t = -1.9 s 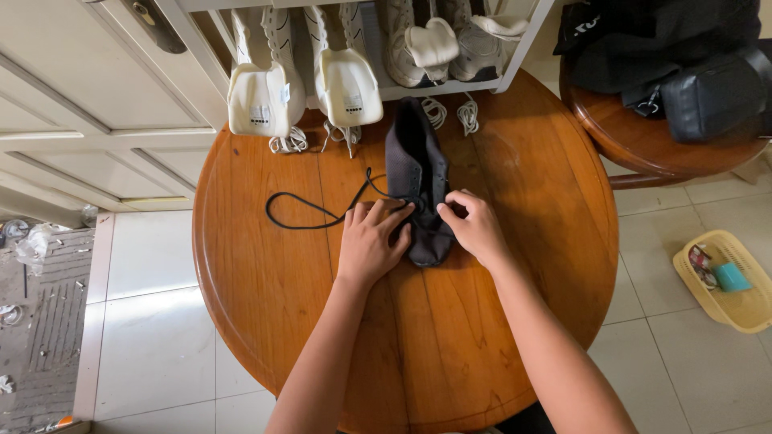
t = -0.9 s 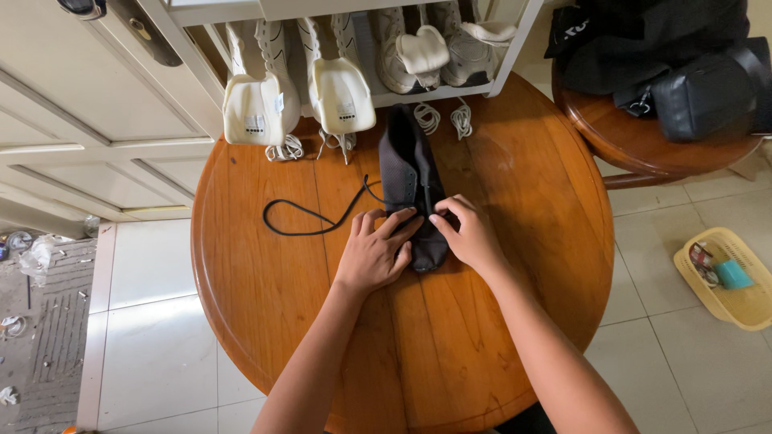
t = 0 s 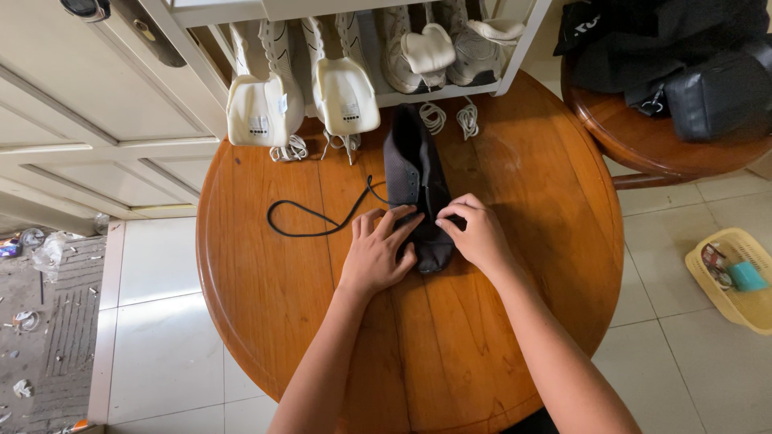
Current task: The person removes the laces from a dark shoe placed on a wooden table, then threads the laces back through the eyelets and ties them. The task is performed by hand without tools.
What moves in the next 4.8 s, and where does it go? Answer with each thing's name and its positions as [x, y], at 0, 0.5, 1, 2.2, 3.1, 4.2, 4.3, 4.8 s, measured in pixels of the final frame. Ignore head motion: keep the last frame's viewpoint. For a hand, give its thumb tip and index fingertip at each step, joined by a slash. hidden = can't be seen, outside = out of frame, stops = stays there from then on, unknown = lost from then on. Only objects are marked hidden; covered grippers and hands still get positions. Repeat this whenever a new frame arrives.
black shoelace: [334, 223] [335, 222] [334, 223] [329, 223] [363, 193] [322, 220] [327, 222] [334, 223]
left hand: [411, 248]/[420, 214] [413, 243]/[413, 206] [422, 218]/[426, 212] [404, 207]/[402, 204] [343, 167]/[336, 157] [398, 188]/[403, 186] [403, 191]/[408, 187] [412, 206]/[418, 197]
right hand: [437, 220]/[441, 216] [435, 212]/[445, 213] [439, 216]/[445, 211] [440, 218]/[460, 166] [438, 216]/[454, 174] [436, 214]/[449, 175] [436, 215]/[449, 175] [425, 219]/[429, 204]

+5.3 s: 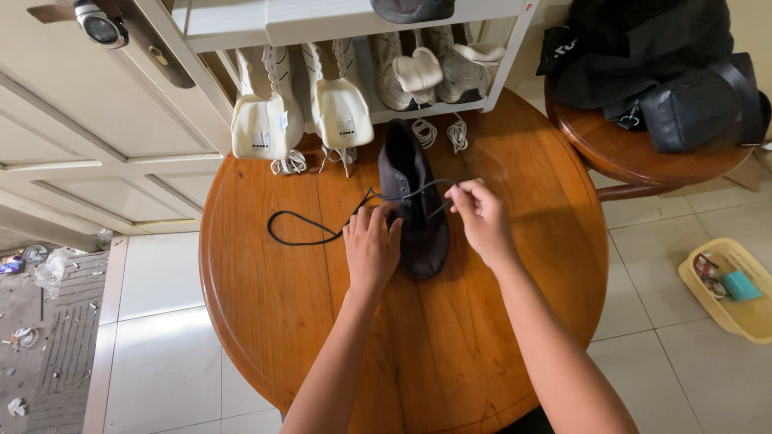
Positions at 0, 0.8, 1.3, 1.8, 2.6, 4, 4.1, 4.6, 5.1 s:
black shoelace: [337, 234] [380, 220] [381, 224] [326, 223] [326, 225] [320, 227] [322, 227] [334, 229] [341, 229]
left hand: [398, 220]/[392, 204] [335, 211]/[327, 213] [297, 203]/[290, 194] [418, 235]/[416, 223] [422, 218]/[417, 212] [393, 217]/[391, 212] [397, 207]/[392, 204] [402, 159]/[407, 153] [408, 236]/[406, 228]
right hand: [452, 192]/[448, 198] [497, 175]/[485, 180] [489, 167]/[476, 173] [465, 199]/[470, 175] [436, 242]/[450, 195] [437, 243]/[456, 196] [437, 243]/[451, 200] [438, 242]/[447, 206] [440, 242]/[444, 208]

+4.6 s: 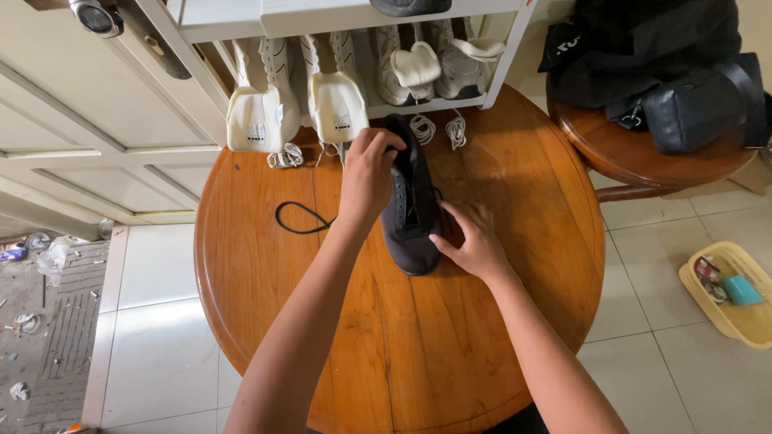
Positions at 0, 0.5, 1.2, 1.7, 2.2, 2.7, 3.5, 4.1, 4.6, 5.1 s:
black shoe: [410, 195] [407, 197] [405, 194] [406, 195] [405, 195] [404, 194] [404, 194] [406, 197] [405, 179] [394, 168]
left hand: [395, 153]/[400, 147] [400, 231]/[399, 223] [422, 232]/[417, 229] [392, 236]/[400, 227] [413, 251]/[414, 248] [369, 233]/[395, 214] [400, 235]/[396, 232] [409, 234]/[373, 204] [403, 235]/[371, 189] [391, 218]/[358, 174]
right hand: [432, 237]/[442, 201] [434, 237]/[438, 203] [431, 238]/[436, 202] [433, 236]/[436, 202] [430, 239]/[437, 201] [432, 237]/[435, 202] [432, 239]/[437, 201] [430, 238]/[441, 199] [423, 228]/[436, 182] [415, 213]/[424, 165]

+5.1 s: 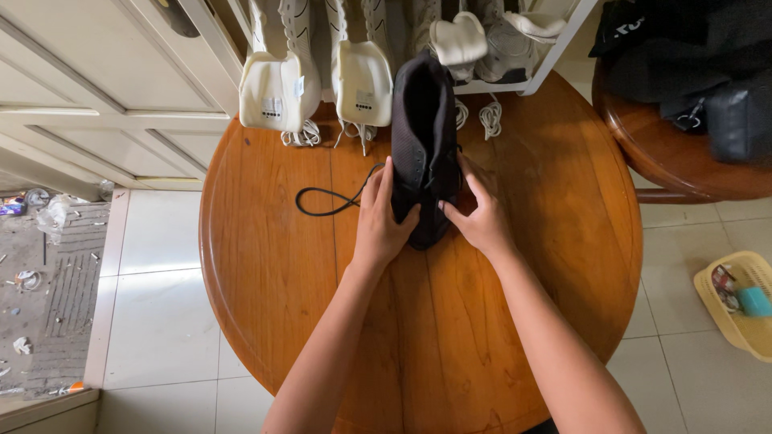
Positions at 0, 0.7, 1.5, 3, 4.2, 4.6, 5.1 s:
black shoelace: [351, 201] [353, 206] [351, 211] [351, 204] [444, 194] [454, 204] [486, 211]
left hand: [416, 208]/[385, 158] [407, 199]/[393, 160] [411, 201]/[407, 165] [412, 200]/[407, 167] [399, 179]/[399, 162] [403, 133]/[409, 109] [460, 7]/outside
right hand: [442, 204]/[459, 152] [483, 144]/[477, 137] [514, 96]/[502, 81] [438, 145]/[442, 145] [493, 166]/[491, 165] [522, 130]/[510, 124] [613, 5]/[591, 3]

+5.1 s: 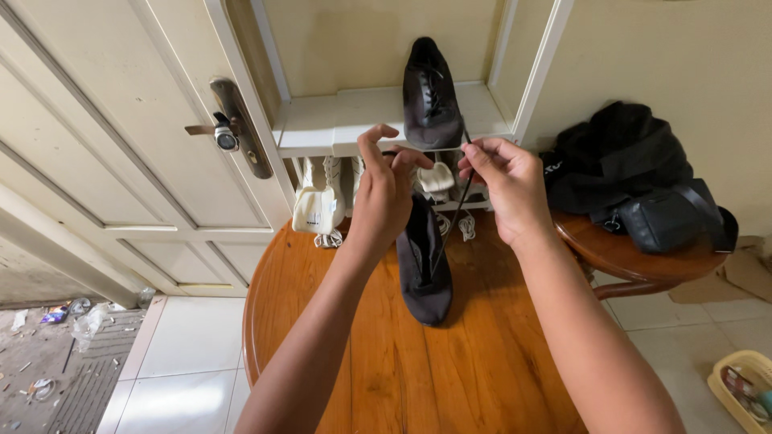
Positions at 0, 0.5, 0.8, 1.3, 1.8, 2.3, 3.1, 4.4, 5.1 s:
black shoe: [423, 259] [423, 259] [423, 259] [423, 259] [423, 259] [420, 249] stops
black shoelace: [439, 256] [447, 240] [448, 241] [433, 296] [429, 318] [427, 273] [430, 266] [358, 275] [421, 260]
left hand: [403, 152]/[395, 137] [428, 97]/[419, 26] [426, 120]/[409, 55] [408, 215]/[403, 179] [399, 275]/[397, 261] [419, 310]/[410, 293] [420, 313]/[414, 307] [413, 289]/[402, 277] [417, 222]/[415, 216]
right hand: [469, 150]/[464, 149] [467, 140]/[465, 139] [467, 149]/[464, 142] [450, 219]/[447, 218] [466, 262]/[463, 261] [433, 317]/[440, 298] [453, 248]/[451, 248] [445, 248]/[437, 236] [445, 249]/[438, 238]

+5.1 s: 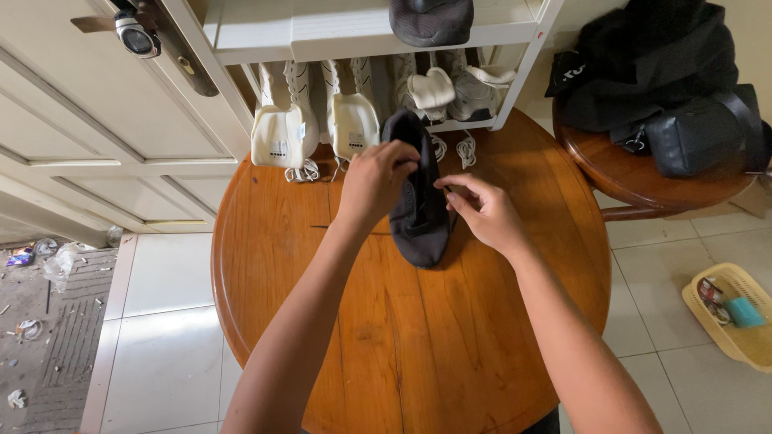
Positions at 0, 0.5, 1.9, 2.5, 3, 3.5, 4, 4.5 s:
black shoelace: [419, 211] [384, 227] [361, 229] [400, 197] [398, 203] [428, 207] [419, 202] [415, 192]
left hand: [413, 164]/[412, 156] [375, 182]/[375, 169] [420, 244]/[417, 237] [398, 232]/[406, 222] [411, 248]/[412, 239] [413, 245]/[397, 207] stops
right hand: [448, 197]/[439, 183] [448, 205]/[439, 191] [431, 238]/[435, 210] [433, 237]/[437, 208] [433, 235]/[438, 205] [445, 210]/[449, 207] [421, 177]/[428, 181] [411, 135]/[416, 135]

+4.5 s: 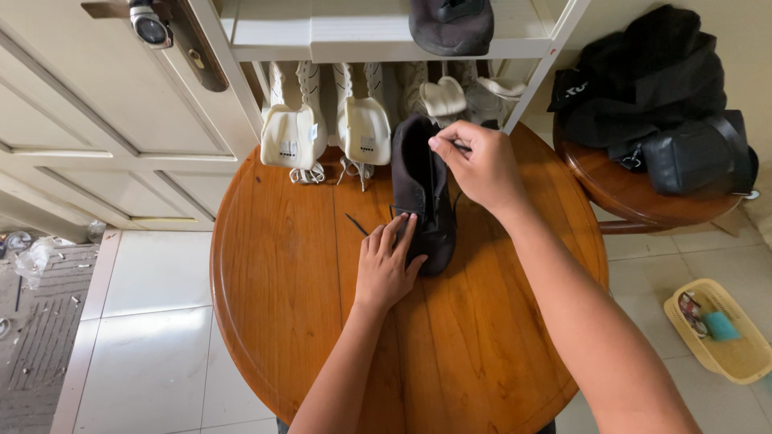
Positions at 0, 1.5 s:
black shoelace: [434, 199] [462, 204]
left hand: [423, 256]/[411, 215] [392, 240]/[386, 237]
right hand: [433, 142]/[436, 142] [484, 245]/[487, 241]

